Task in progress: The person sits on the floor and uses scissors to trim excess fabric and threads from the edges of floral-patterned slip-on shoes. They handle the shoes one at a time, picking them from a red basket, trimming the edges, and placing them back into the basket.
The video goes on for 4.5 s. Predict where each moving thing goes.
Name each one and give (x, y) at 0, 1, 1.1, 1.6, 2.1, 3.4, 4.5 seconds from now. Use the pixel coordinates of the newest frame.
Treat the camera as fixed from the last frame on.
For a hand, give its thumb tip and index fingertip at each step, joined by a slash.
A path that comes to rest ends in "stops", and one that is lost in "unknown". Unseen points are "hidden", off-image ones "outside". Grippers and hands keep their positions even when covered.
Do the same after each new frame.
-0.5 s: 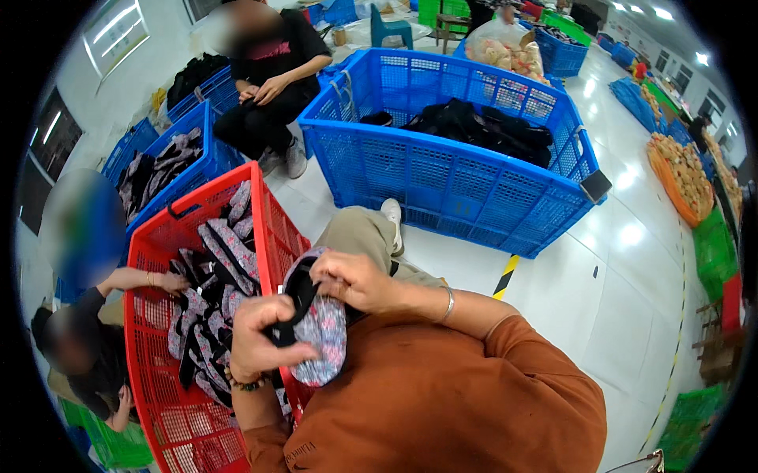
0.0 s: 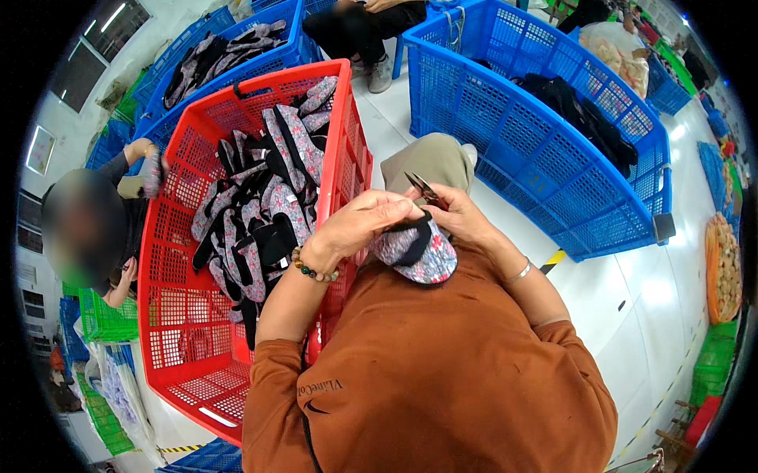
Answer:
floral slip-on shoe: (415, 246) (413, 256) (412, 257) (411, 264) (412, 262) (397, 210) (388, 205)
small scissors: (428, 193) (457, 239) (459, 239) (455, 246) (450, 271) (485, 185) (509, 167)
left hand: (408, 208)/(422, 219) (411, 239)/(425, 238) (413, 240)/(428, 240) (419, 245)/(431, 244) (420, 246)/(433, 244) (373, 197)/(385, 178) (363, 200)/(368, 184)
right hand: (421, 209)/(410, 201) (460, 255)/(471, 234) (462, 254)/(474, 233) (456, 259)/(470, 237) (461, 277)/(475, 259) (492, 196)/(493, 187) (482, 184)/(483, 179)

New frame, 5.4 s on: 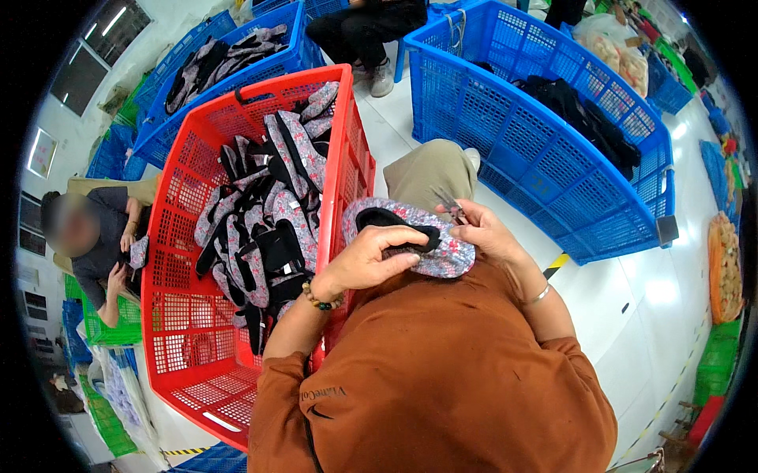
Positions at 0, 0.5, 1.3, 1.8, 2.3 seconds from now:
floral slip-on shoe: (409, 236) (414, 238) (384, 251) (388, 259) (388, 261)
small scissors: (454, 209) (455, 220) (453, 188) (447, 189) (444, 195)
left hand: (415, 258)/(426, 240) (403, 224)/(413, 215) (397, 206)/(399, 204) (406, 226)/(418, 218) (404, 235)/(415, 224)
right hand: (452, 232)/(437, 212) (455, 231)/(449, 211) (450, 205)/(448, 179) (441, 219)/(434, 198) (445, 225)/(432, 202)

